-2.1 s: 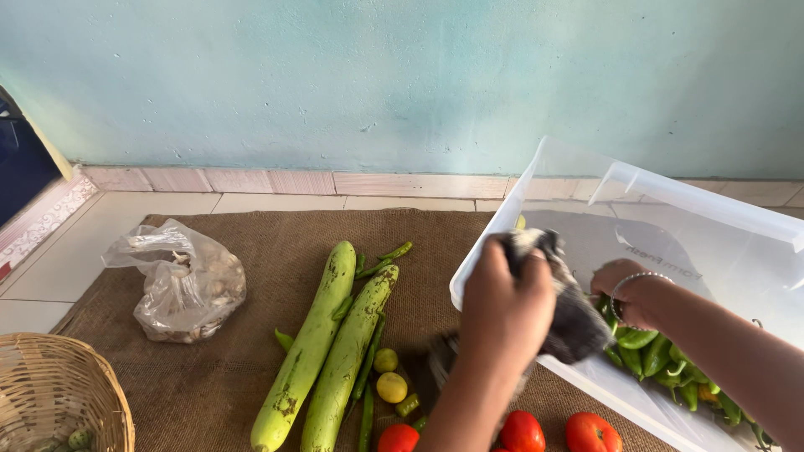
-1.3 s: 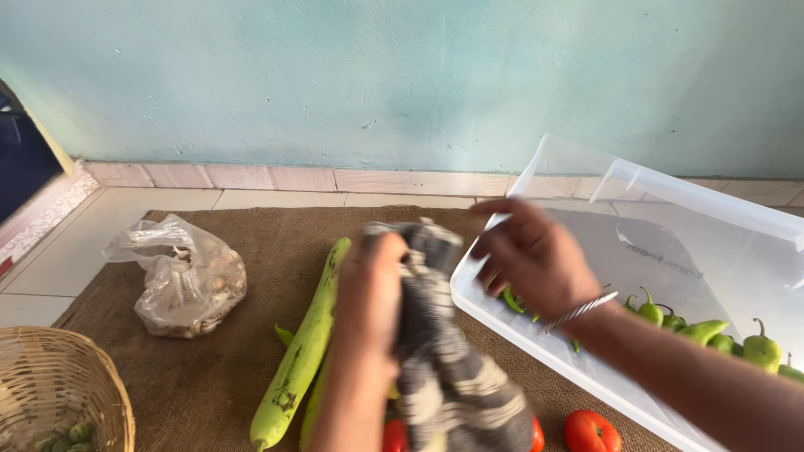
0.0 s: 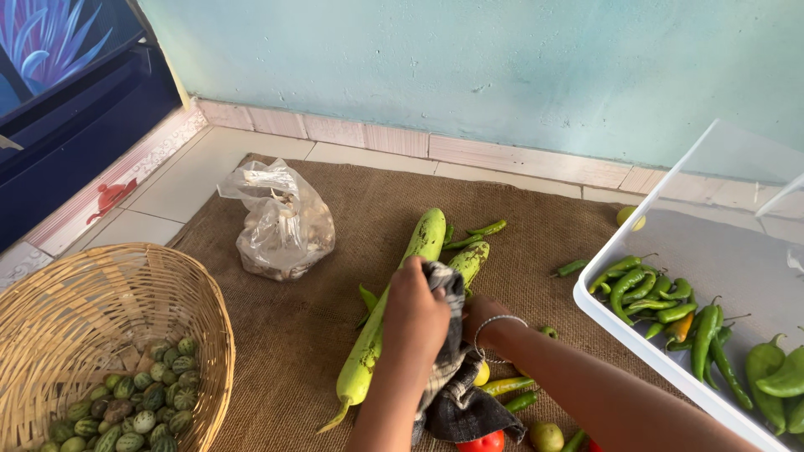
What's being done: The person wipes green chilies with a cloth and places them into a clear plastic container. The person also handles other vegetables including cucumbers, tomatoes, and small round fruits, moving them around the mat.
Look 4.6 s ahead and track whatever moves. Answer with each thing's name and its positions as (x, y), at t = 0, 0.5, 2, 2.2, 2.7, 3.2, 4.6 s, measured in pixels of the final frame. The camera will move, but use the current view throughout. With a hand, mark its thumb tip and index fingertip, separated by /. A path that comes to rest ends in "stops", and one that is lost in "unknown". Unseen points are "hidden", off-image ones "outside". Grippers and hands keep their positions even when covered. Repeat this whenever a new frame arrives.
dark checked cloth: (452, 364) (457, 363) (446, 375) (506, 379) (545, 357) (553, 336) (648, 328)
bunch of long green chilies: hidden hidden (633, 229) (638, 231) (583, 332) (624, 319) hidden
left hand: (438, 287)/(419, 259) (445, 286)/(433, 259) (541, 302)/(536, 279) (550, 291)/(570, 241) (551, 278)/(587, 217) (541, 298)/(544, 248) (682, 272)/(665, 246)
right hand: (459, 333)/(463, 325) (458, 314)/(465, 301) (615, 180)/(598, 199) (589, 230)/(575, 225) (562, 291)/(544, 267) (588, 288)/(557, 281) (727, 303)/(713, 286)

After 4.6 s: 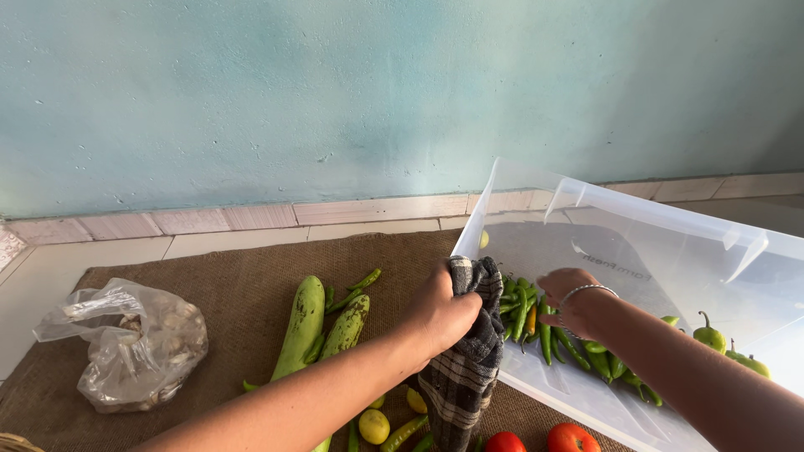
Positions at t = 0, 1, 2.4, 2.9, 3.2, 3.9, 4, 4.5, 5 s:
dark checked cloth: (465, 352) (320, 321) (396, 352) (398, 353) (393, 347) (358, 321) (357, 327) (359, 325) (517, 352)
bunch of light green chilies: (359, 286) hidden hidden hidden hidden (353, 238) (357, 236) (370, 223) (486, 250)
left hand: (472, 300)/(465, 278) (300, 224)/(333, 243) (356, 276)/(354, 276) (347, 292)/(361, 285) (344, 290)/(354, 286) (343, 240)/(349, 232) (356, 238)/(363, 239) (387, 227)/(378, 219) (476, 260)/(486, 238)
right hand: (544, 297)/(535, 285) (332, 267)/(335, 227) (370, 303)/(375, 295) (374, 304)/(374, 286) (373, 284)/(359, 265) (352, 251)/(352, 260) (361, 258)/(351, 262) (387, 245)/(385, 227) (514, 271)/(503, 292)

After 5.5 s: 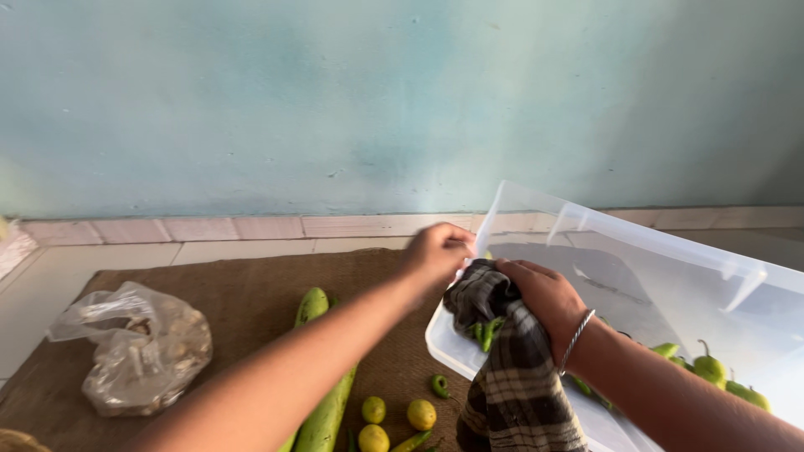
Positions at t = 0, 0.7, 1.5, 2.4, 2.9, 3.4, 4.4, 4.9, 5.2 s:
dark checked cloth: (509, 364) (377, 310) (373, 323) stops
short green chili: hidden hidden hidden (413, 247) (501, 304) hidden hidden hidden hidden
small dark green chili: (334, 303) (334, 303) (334, 303) (334, 303) (334, 303) (334, 303) (332, 285) (332, 278) (335, 250)
left hand: (463, 254)/(468, 248) (307, 369)/(309, 339) (339, 305)/(336, 294) (417, 236)/(430, 235) (495, 293)/(510, 288) (470, 255)/(470, 249) (338, 304)/(337, 297) (338, 297)/(332, 289) (330, 263)/(340, 266)
right hand: (503, 267)/(489, 272) (371, 277)/(365, 253) (360, 290)/(353, 268) (437, 227)/(422, 241) (506, 299)/(504, 302) (476, 244)/(476, 237) (339, 312)/(342, 292) (347, 311)/(351, 291) (343, 274)/(348, 255)

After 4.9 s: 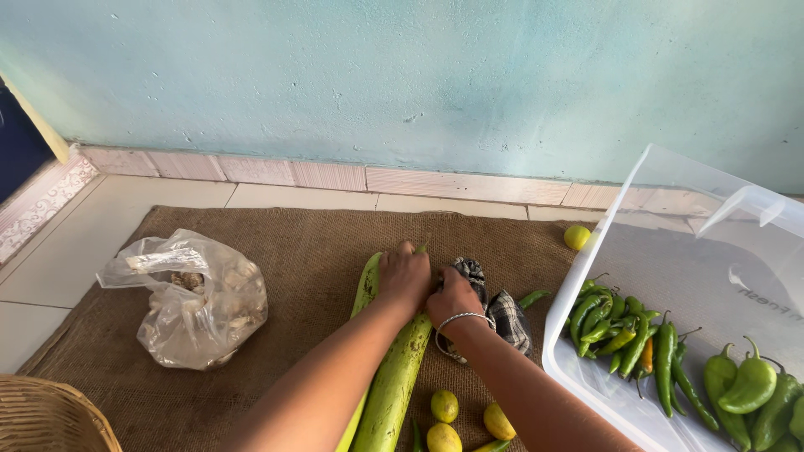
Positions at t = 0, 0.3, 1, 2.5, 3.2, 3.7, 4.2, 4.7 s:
small dark green chili: (422, 251) (445, 225) (731, 266) hidden hidden hidden hidden hidden
curled green chili: (532, 394) (532, 394) (532, 394) (532, 394) hidden hidden (447, 301) (661, 297)
left hand: (426, 273)/(418, 262) (431, 238)/(444, 242) (687, 268)/(668, 228) (513, 332)/(524, 334) (504, 415)/(500, 370) (491, 413)/(485, 362) (459, 347)/(466, 305) (691, 315)/(693, 301)
right hand: (438, 293)/(442, 268) (449, 254)/(452, 228) (711, 255)/(691, 238) (527, 345)/(501, 303) (522, 417)/(505, 382) (506, 411)/(493, 387) (464, 393)/(463, 333) (687, 340)/(693, 300)

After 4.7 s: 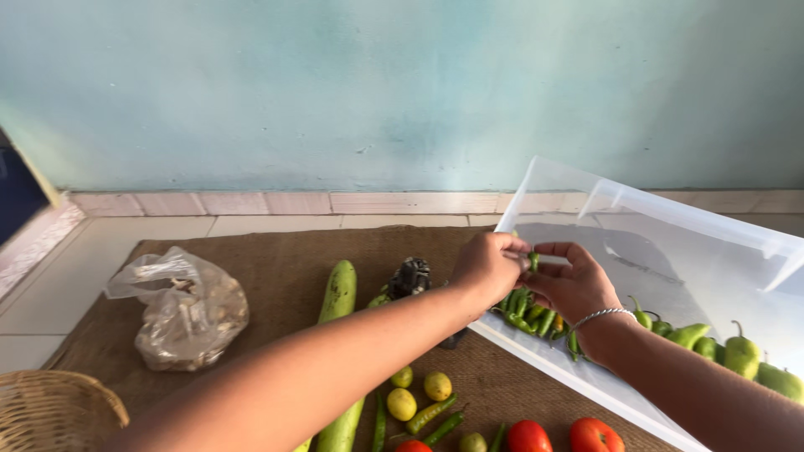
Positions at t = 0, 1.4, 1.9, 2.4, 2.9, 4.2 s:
pair of chilies, yellowish and green: (436, 419) (436, 419) (436, 419) (436, 419) (423, 419) (420, 350)
yellow lemon with brown spots: (437, 385) (437, 385) (435, 393) (444, 382) (455, 370) (455, 370)
left hand: (529, 259)/(533, 252) (418, 280)/(425, 260) (410, 355)/(414, 345) (424, 398)/(425, 375) (412, 403)/(415, 374) (418, 327)/(414, 342)
right hand: (526, 274)/(535, 252) (421, 306)/(408, 275) (438, 408)/(431, 400) (434, 430)/(422, 405) (443, 437)/(438, 414) (423, 347)/(422, 327)

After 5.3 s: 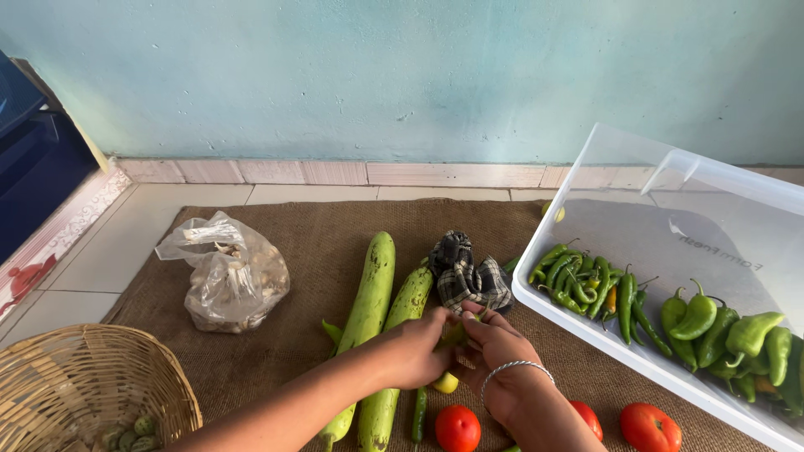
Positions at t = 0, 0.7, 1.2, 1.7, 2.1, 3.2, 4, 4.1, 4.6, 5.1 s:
pair of chilies, yellowish and green: (457, 331) (450, 323) (461, 305) (528, 258) (591, 257) hidden (582, 287) stops
slender dark green chili: (420, 412) (420, 412) (420, 412) (420, 412) (420, 412) (420, 412) (420, 412) (420, 412) (421, 383) (447, 287)
left hand: (454, 350)/(445, 323) (462, 344)/(437, 350) (456, 335)/(438, 327) (503, 281)/(508, 243) (539, 273)/(568, 238) (503, 241)/(510, 231) (414, 349)/(420, 349) (413, 349)/(420, 351) (407, 341)/(414, 339) (438, 265)/(452, 291)
right hand: (469, 315)/(463, 306) (474, 305)/(481, 286) (474, 296)/(468, 282) (562, 245)/(551, 235) (632, 247)/(624, 235) (544, 233)/(525, 220) (427, 394)/(416, 384) (416, 394)/(401, 386) (412, 417)/(420, 404) (454, 280)/(485, 248)

